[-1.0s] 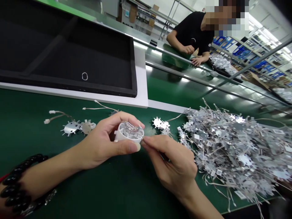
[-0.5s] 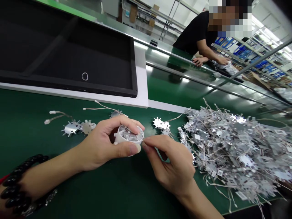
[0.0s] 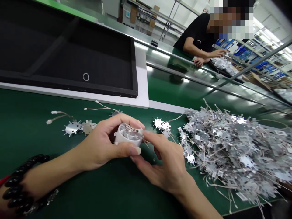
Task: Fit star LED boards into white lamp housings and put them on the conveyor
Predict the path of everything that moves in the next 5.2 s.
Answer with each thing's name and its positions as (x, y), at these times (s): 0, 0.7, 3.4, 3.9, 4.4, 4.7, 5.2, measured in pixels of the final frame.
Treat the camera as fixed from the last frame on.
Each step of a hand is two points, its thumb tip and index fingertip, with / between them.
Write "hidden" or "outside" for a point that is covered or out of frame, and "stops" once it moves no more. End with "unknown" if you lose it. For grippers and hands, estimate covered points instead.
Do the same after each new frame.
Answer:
white lamp housing with LED board: hidden hidden (159, 61) (158, 61) (158, 53) stops
star LED board with wire: (158, 123) (158, 123) (158, 123) (158, 123) (158, 123) (158, 123) (142, 121)
left hand: (146, 151)/(140, 129) (145, 160)/(136, 129) unknown
right hand: (137, 151)/(139, 135) (139, 154)/(138, 137) (158, 62)/(161, 58) (154, 68)/(158, 64) (153, 73)/(157, 81) (164, 126)/(163, 122) (157, 124)/(154, 132)

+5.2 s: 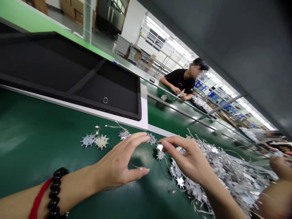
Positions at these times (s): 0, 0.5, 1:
star LED board with wire: (151, 139) (138, 160) (137, 159)
left hand: (146, 167)/(150, 139) (146, 165)/(151, 147) (143, 158)/(150, 155)
right hand: (162, 142)/(159, 149) (155, 151)/(148, 155) (156, 154)/(151, 154)

